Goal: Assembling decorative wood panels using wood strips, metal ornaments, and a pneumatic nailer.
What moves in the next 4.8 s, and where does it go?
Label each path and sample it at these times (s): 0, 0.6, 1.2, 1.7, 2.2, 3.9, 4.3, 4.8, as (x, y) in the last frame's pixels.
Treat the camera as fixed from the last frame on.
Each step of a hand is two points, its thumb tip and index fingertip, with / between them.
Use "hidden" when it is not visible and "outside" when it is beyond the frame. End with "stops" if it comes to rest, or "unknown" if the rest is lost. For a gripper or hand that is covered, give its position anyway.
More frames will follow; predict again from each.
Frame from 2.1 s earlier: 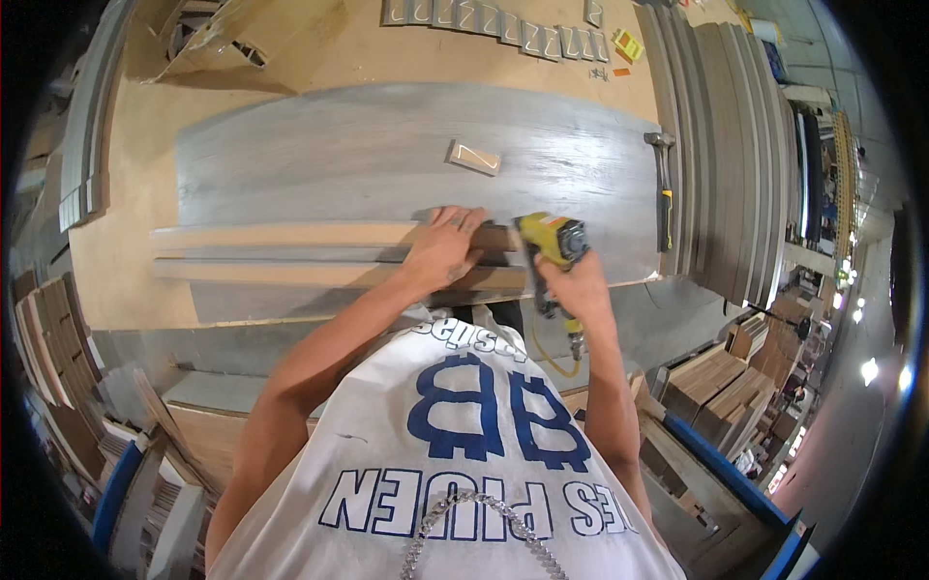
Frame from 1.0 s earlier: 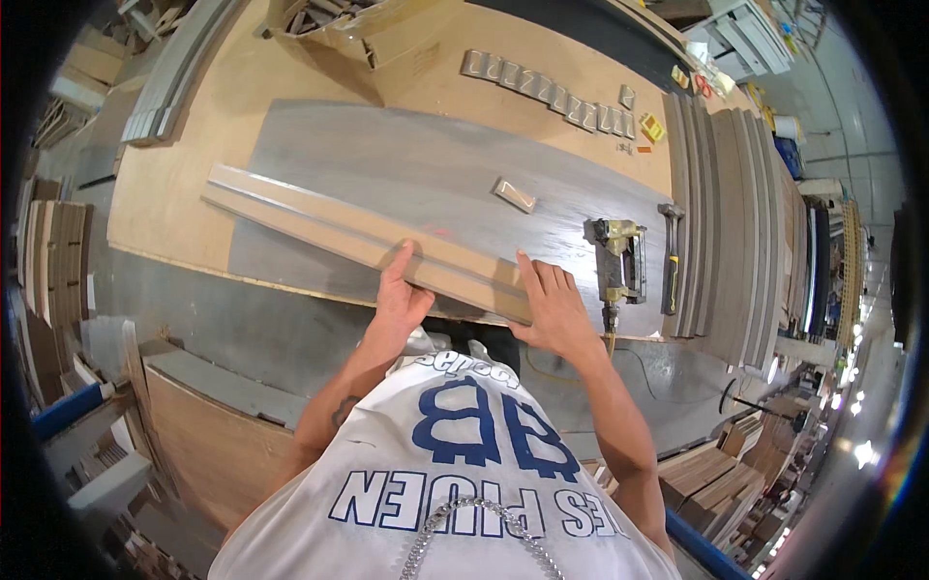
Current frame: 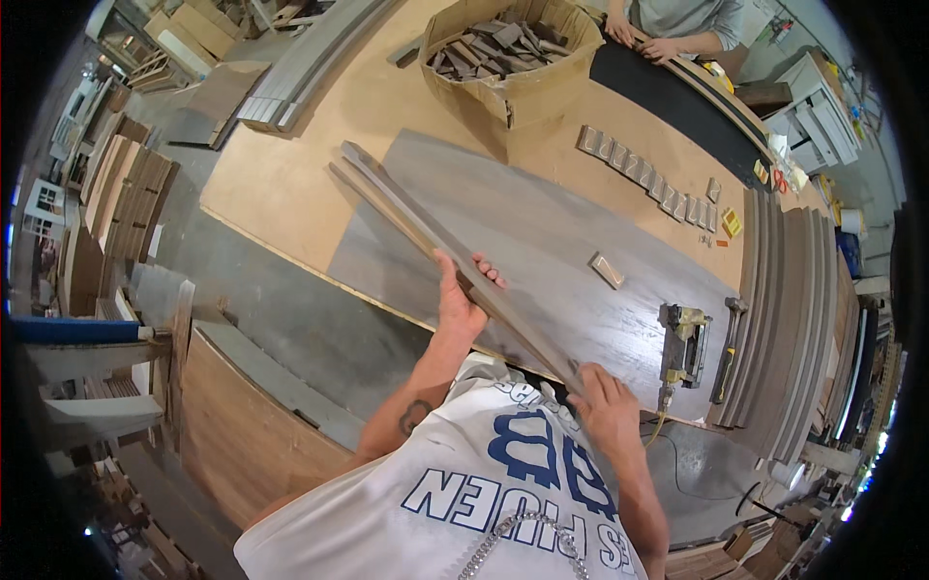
pair of gray wood strips: (450, 261) (467, 292) (372, 293) (320, 261) (307, 123) (346, 51) stops
left hand: (435, 252)/(475, 257) (410, 237)/(449, 250) (380, 273)/(404, 295) (340, 250)/(358, 272) (337, 128)/(335, 137) (289, 177)/(291, 165) (286, 178)/(289, 165) (289, 171)/(292, 158)
right hand: (573, 397)/(587, 366) (539, 411)/(571, 389) (462, 476)/(502, 458) (381, 463)/(421, 454) (278, 277)/(310, 268) (324, 115)/(348, 118) (321, 122)/(338, 127) (256, 101)/(266, 99)

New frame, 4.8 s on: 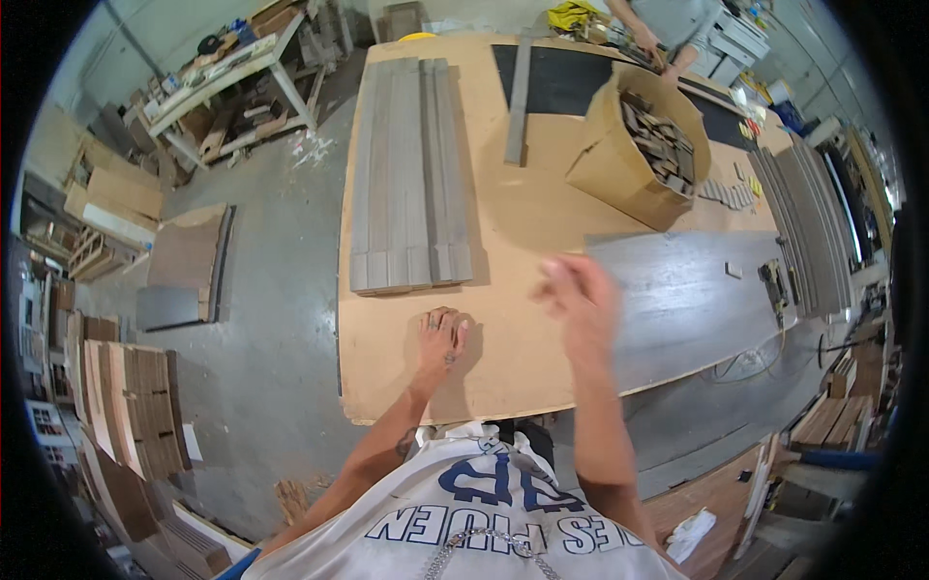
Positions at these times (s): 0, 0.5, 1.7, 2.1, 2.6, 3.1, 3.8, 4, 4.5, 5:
yellow pneumatic nailer: (774, 283) (774, 283) (774, 283) (770, 279) (802, 276) (835, 280) (835, 305) (837, 313) (833, 315) (842, 310)
orange strip of nails: (761, 208) (761, 208) (761, 208) (761, 208) (761, 208) (761, 208) (761, 208) (778, 217) (821, 242) (861, 272)
left hand: (464, 326)/(457, 310) (653, 351)/(651, 325) (768, 293)/(760, 281) (766, 298)/(756, 291) (805, 303)/(790, 289) (822, 322)/(821, 295) (790, 245)/(784, 247) (752, 216)/(751, 208) (743, 218)/(740, 212) (855, 273)/(852, 272)

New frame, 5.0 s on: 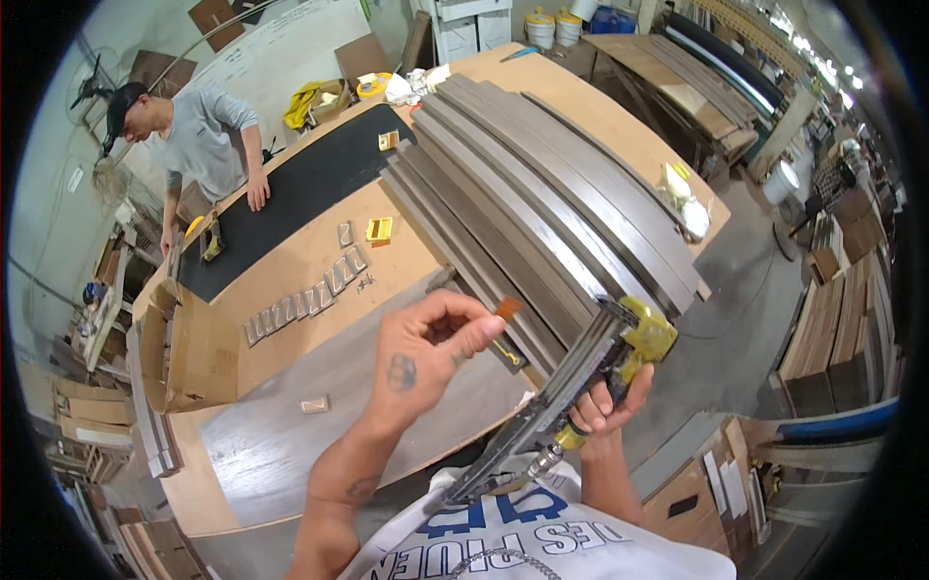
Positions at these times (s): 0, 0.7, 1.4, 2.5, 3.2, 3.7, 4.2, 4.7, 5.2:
yellow pneumatic nailer: (588, 370) (613, 394) (623, 406) (636, 408) (620, 393) (590, 406) (555, 423) (492, 418) (553, 356)
orange strip of nails: (507, 309) (585, 413) (596, 419) hidden hidden hidden hidden hidden hidden
left hand: (495, 320)/(486, 319) (566, 410)/(562, 410) (593, 441)/(573, 424) (615, 438)/(593, 438) (468, 385)/(521, 358) (308, 474)/(365, 404) (311, 472)/(386, 403) (302, 480)/(368, 417) (278, 476)/(311, 420)
right hand: (659, 368)/(601, 378) (673, 395)/(601, 381) (683, 404)/(618, 386) (693, 405)/(624, 379) (684, 393)/(632, 429) (647, 413)/(586, 451) (615, 417)/(558, 449) (579, 380)/(542, 440) (627, 358)/(571, 409)

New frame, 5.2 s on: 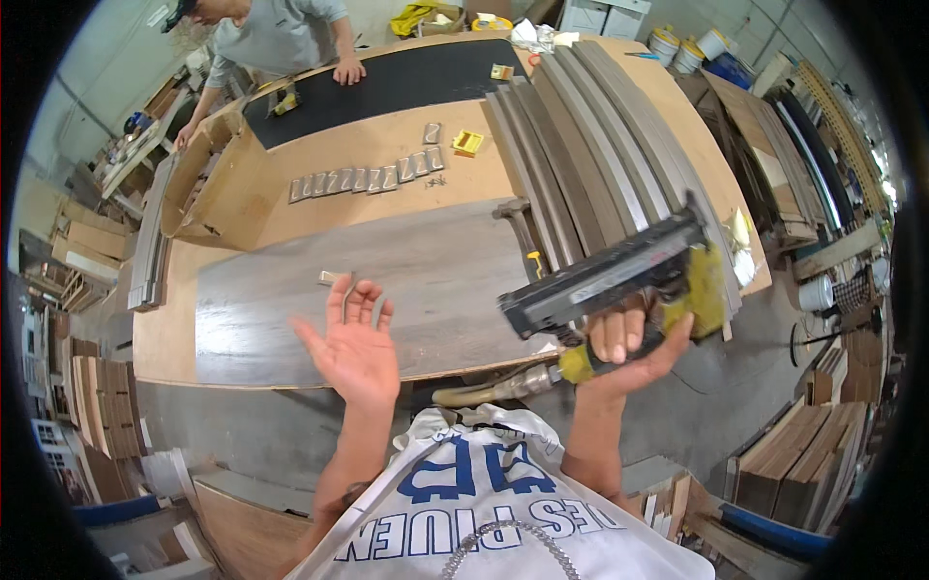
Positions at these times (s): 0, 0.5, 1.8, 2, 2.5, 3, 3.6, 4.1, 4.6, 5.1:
yellow pneumatic nailer: (631, 290) (579, 272) (514, 258) (496, 289) (498, 278) stops
pair of gray wood strips: hidden hidden hidden (639, 198) (639, 198) (637, 211) (628, 221) (601, 244) (355, 345) (328, 328)
left hand: (291, 317)/(354, 271) (437, 287)/(453, 262) (448, 352)/(436, 335) (450, 365)/(440, 351) (433, 366)/(426, 352) (467, 363)/(461, 349) (622, 285)/(626, 313) (580, 210)/(623, 241) (282, 307)/(288, 306) (259, 340)/(264, 365)
right hand: (688, 322)/(629, 348) (645, 285)/(593, 324) (510, 255)/(506, 266) (495, 266)/(491, 280) (671, 315)/(692, 305) (656, 335)/(680, 326) (654, 361)/(680, 349) (607, 459)/(639, 438) (523, 360)/(517, 371) (473, 326)/(483, 326)

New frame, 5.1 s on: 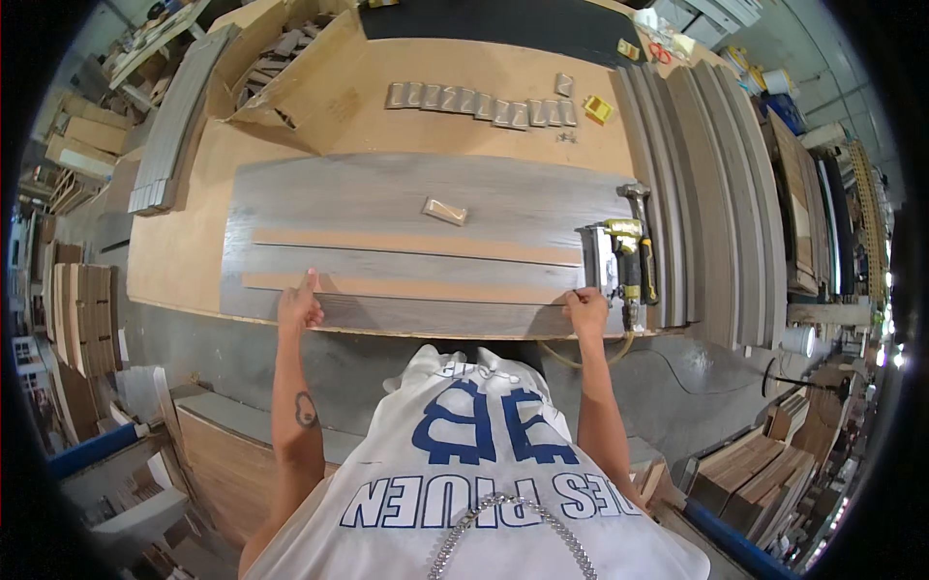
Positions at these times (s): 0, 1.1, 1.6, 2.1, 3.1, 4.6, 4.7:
pair of gray wood strips: (414, 268) (374, 266) (360, 268) (394, 268) (403, 268) (412, 259) (413, 259)
small gray ornament block: (444, 212) (444, 212) (451, 215) (547, 239) (543, 232) (541, 254) (541, 254)
left hand: (314, 270)/(313, 300) (233, 260)/(228, 259) (315, 265)/(305, 246) (468, 277)/(474, 258) (478, 277)/(484, 250) stops
right hand: (570, 294)/(576, 295) (531, 265)/(556, 251) (472, 239)/(481, 206) (551, 269)/(571, 241) (546, 262)/(564, 232) (523, 274)/(549, 224) (523, 274)/(548, 224)

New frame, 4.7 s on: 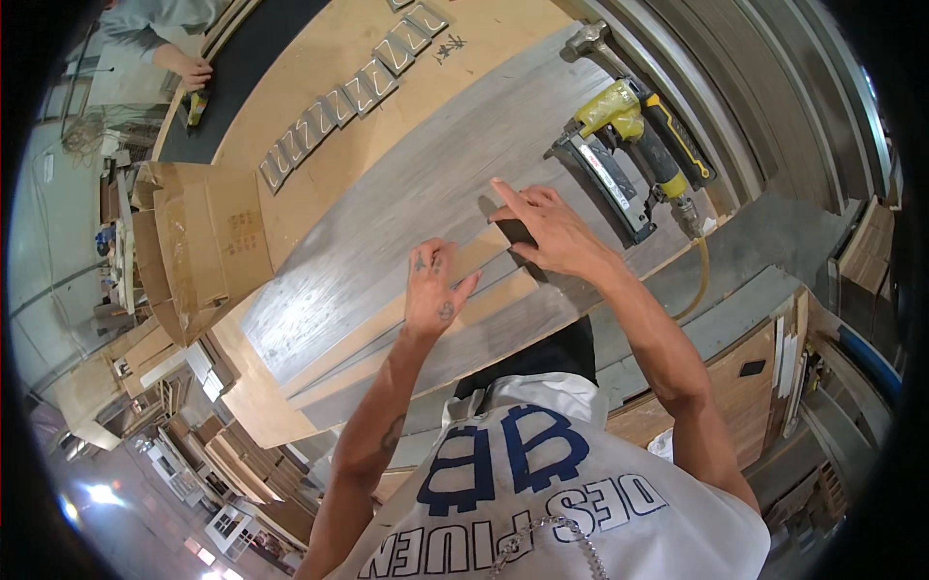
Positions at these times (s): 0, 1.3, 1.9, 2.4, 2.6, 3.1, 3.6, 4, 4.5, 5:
yellow pneumatic nailer: (621, 149) (621, 149) (621, 149) (621, 149) (621, 149) (621, 149) (621, 149) (629, 145) (576, 254) (568, 246)
small gray ornament block: (512, 229) (518, 248) (516, 248) (521, 254) (522, 252) (524, 251) (501, 236) (513, 227) stops
left hand: (474, 275)/(455, 244) (495, 265)/(473, 222) (492, 264)/(472, 224) (498, 263)/(477, 225) (497, 262)/(478, 225) (498, 261)/(480, 223) (500, 257)/(478, 213) (508, 254)/(487, 210) (502, 253)/(495, 219) (508, 252)/(498, 215)
right hand: (519, 247)/(498, 179) (513, 264)/(530, 204) (508, 262)/(531, 206) (517, 274)/(538, 217) (518, 275)/(537, 218) (520, 270)/(536, 219) (612, 186)/(639, 145) (647, 172)/(643, 141) (587, 273)/(593, 270) (557, 258)/(578, 261)

